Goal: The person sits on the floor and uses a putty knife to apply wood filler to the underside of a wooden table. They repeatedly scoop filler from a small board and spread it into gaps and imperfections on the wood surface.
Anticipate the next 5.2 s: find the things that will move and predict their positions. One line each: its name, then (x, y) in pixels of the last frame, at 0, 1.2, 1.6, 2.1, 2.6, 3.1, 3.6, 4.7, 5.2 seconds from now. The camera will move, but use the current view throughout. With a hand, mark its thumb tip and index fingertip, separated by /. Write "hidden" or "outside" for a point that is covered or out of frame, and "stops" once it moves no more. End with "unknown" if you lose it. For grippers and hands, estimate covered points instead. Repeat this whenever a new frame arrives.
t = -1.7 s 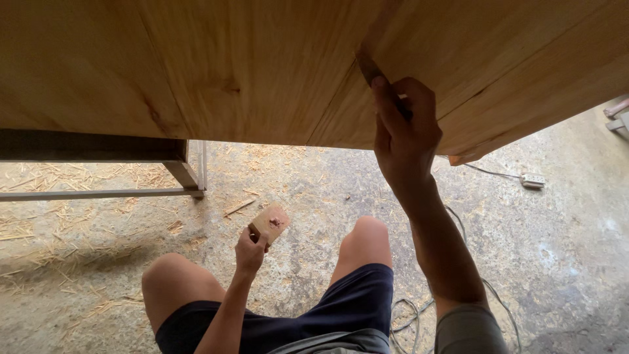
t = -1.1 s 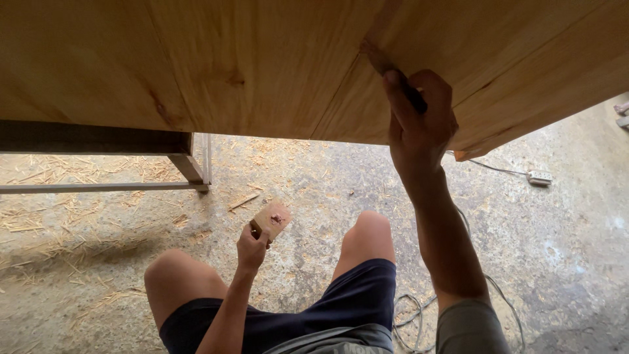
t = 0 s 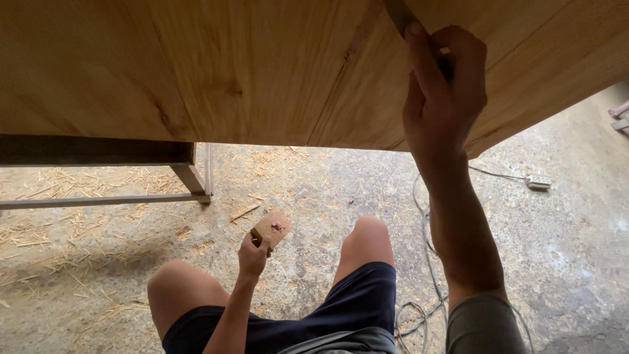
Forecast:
putty knife with dark handle: (415, 31) (381, 82) (441, 4) (438, 5) (374, 71) (369, 86) (364, 84) (385, 95) (375, 93)
right hand: (418, 52)/(410, 28) (392, 98)/(379, 80) (460, 42)/(446, 15) (463, 33)/(444, 4) (390, 85)/(376, 72) (379, 98)/(369, 83) (360, 103)/(359, 85) (386, 103)/(378, 88) (379, 110)/(371, 92)

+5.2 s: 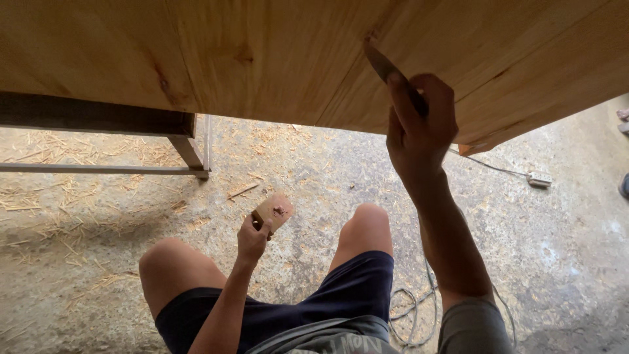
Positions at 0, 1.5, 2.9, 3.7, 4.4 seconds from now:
putty knife with dark handle: (395, 79) (404, 75) (431, 69) (417, 43) (369, 80)
right hand: (398, 98)/(391, 78) (402, 84)/(397, 69) (443, 88)/(430, 67) (432, 73)/(417, 49) (387, 93)/(374, 79)

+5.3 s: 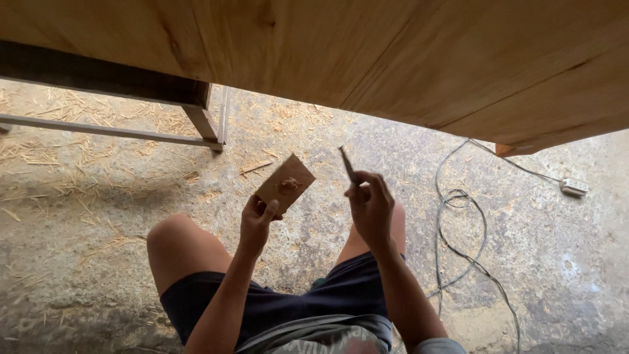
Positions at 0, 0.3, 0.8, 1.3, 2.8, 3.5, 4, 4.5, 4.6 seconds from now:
putty knife with dark handle: (352, 174) (396, 97) (391, 82) (390, 81) (391, 98) (398, 87) (398, 111) (410, 85) (408, 84)
small wooden board with filler: (285, 185) (284, 191) (283, 193) (284, 194) (287, 198) stops
left hand: (274, 203)/(272, 193) (276, 204)/(273, 198) (276, 206)/(274, 201) stops
right hand: (353, 181)/(355, 174) (396, 118)/(397, 104) (382, 93)/(383, 80) (385, 96)/(384, 85) (390, 109)/(387, 101) (400, 101)/(395, 86) (395, 118)/(391, 108) (416, 107)/(409, 89) (414, 103)/(407, 84)

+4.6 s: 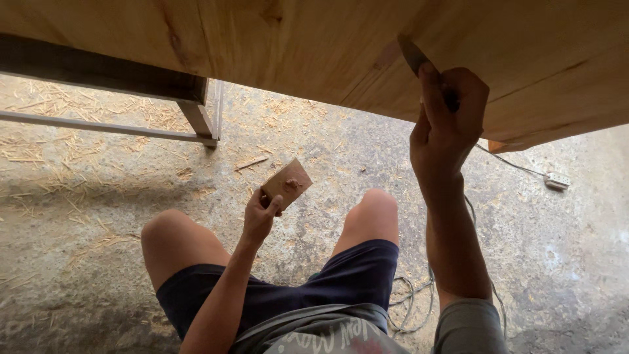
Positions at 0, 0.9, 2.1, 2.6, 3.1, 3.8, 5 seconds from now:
putty knife with dark handle: (425, 69) (434, 95) (395, 80) (414, 46) (442, 50) (419, 60) (433, 58)
right hand: (428, 89)/(424, 68) (443, 96)/(435, 79) (418, 90)/(406, 73) (415, 69)/(412, 52) (447, 63)/(442, 48) (418, 79)/(415, 61) (438, 79)/(431, 61)

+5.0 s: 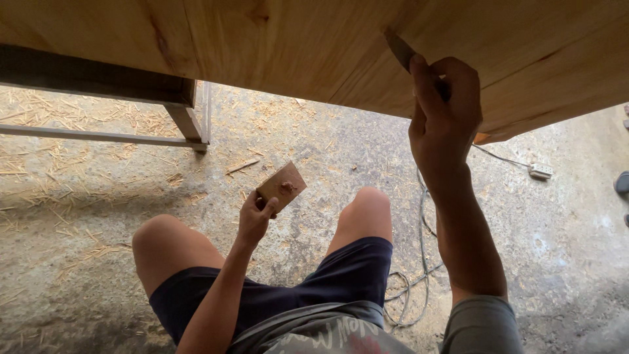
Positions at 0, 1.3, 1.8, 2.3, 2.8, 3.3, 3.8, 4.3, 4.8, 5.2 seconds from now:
putty knife with dark handle: (415, 62) (457, 43) (439, 55) (345, 161) (316, 189) (311, 193) (382, 117) (354, 89) (367, 95) (379, 96)
small wooden board with filler: (281, 188) (281, 188) (282, 186) (283, 183) (293, 173) (298, 173) (281, 184) stops
left hand: (275, 198)/(272, 194) (275, 198)/(271, 194) (276, 197)/(271, 192) (275, 195)/(272, 189) (285, 189)/(280, 181) (293, 191)/(285, 187) (276, 193)/(272, 192) stops
right hand: (421, 81)/(413, 64) (469, 77)/(461, 53) (448, 69)/(440, 46) (348, 164)/(348, 155) (323, 199)/(321, 190) (316, 202)/(315, 190) (385, 126)/(385, 118) (349, 98)/(349, 89) (365, 106)/(366, 93) (378, 110)/(379, 98)

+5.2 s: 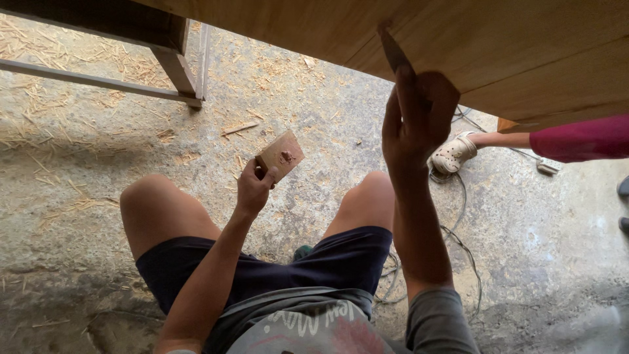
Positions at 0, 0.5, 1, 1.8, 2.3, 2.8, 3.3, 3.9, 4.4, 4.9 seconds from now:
putty knife with dark handle: (401, 65) (398, 67) (395, 81) (396, 63) (415, 75) (396, 68) (398, 71) (415, 76) (406, 68) (403, 83)
right hand: (398, 84)/(400, 69) (395, 84)/(397, 65) (395, 94)/(397, 84) (396, 86)/(398, 71) (415, 86)/(416, 71) (395, 82)/(397, 69) (399, 88)/(402, 74) (413, 90)/(415, 78) (403, 84)/(405, 67) (401, 92)/(403, 82)

